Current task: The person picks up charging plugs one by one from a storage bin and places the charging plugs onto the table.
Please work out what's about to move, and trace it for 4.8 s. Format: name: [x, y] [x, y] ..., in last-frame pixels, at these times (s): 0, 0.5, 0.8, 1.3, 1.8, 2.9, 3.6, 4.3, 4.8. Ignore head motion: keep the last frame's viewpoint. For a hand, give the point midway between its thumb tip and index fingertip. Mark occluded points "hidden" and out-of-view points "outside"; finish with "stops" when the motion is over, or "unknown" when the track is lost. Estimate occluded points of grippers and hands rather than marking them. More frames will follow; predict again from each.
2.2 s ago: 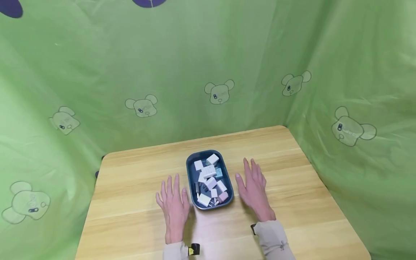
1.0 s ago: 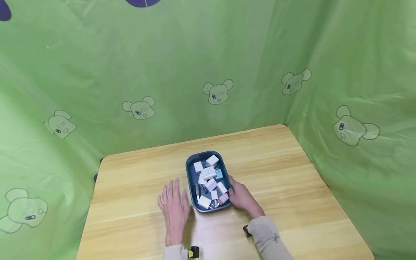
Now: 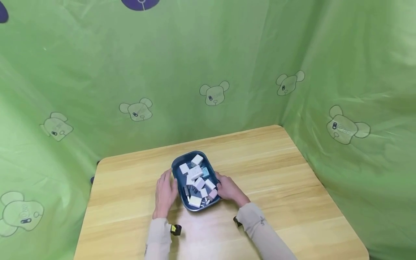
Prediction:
dark blue storage bin: [196, 181] [188, 180] [185, 180] [179, 181] stops
large white charging plug: [195, 172] [195, 172] [195, 172] [195, 172] [195, 172] [195, 172] [195, 172] [172, 172] [170, 171]
left hand: [184, 173] [182, 166] [177, 166] [170, 169] stops
right hand: [226, 176] [218, 175] [214, 176] [209, 178] [207, 177] [192, 166] [185, 167] [184, 173] [181, 174]

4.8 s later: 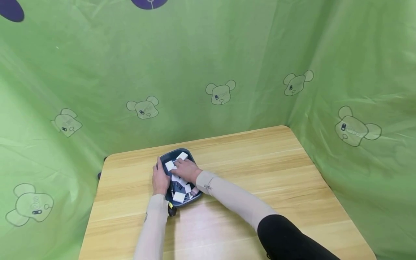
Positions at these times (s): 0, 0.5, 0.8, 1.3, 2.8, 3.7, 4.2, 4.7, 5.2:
large white charging plug: [176, 168] [176, 169] [176, 168] [177, 159] [208, 146] [211, 149] stops
right hand: [186, 172] [186, 171] [188, 172] [189, 165] [218, 146] [221, 152] [221, 142] [205, 136] [188, 147]

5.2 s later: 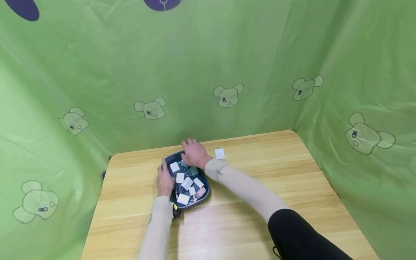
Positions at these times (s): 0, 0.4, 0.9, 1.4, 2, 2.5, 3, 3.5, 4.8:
right hand: [193, 148] [191, 157] [192, 161] [194, 163] [196, 162] [194, 165] [193, 166] [193, 164] [198, 153]

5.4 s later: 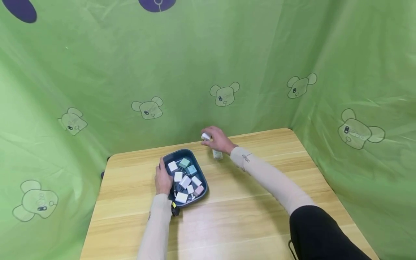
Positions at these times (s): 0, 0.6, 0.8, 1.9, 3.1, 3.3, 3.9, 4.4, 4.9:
white charging plug: [206, 136] [221, 136] [225, 138] [231, 150] hidden hidden [234, 151] stops
right hand: [212, 138] [228, 136] [233, 138] [240, 151] [239, 146] [229, 139] [202, 149] [197, 165] [198, 172]

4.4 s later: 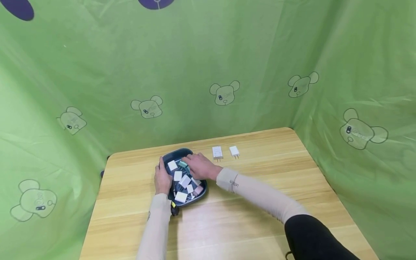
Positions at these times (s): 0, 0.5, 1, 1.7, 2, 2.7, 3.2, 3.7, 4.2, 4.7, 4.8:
white charging plug: [196, 181] hidden hidden [192, 181] [192, 180] [189, 166] [193, 155] [210, 141] [226, 137] [236, 138] [239, 138]
right hand: [197, 164] [198, 171] [200, 176] [201, 180] [203, 180] [197, 163] [201, 151] [220, 138] [235, 134] [247, 134] [249, 134]

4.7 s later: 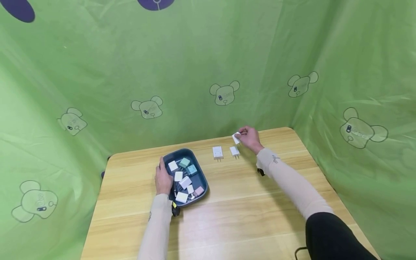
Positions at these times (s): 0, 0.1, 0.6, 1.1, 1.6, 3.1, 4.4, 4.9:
white charging plug: [237, 138] [239, 138] [247, 142] [248, 146] [250, 147] stops
right hand: [247, 134] [249, 134] [256, 138] [259, 142] [262, 144] [202, 145] [190, 195] [187, 195]

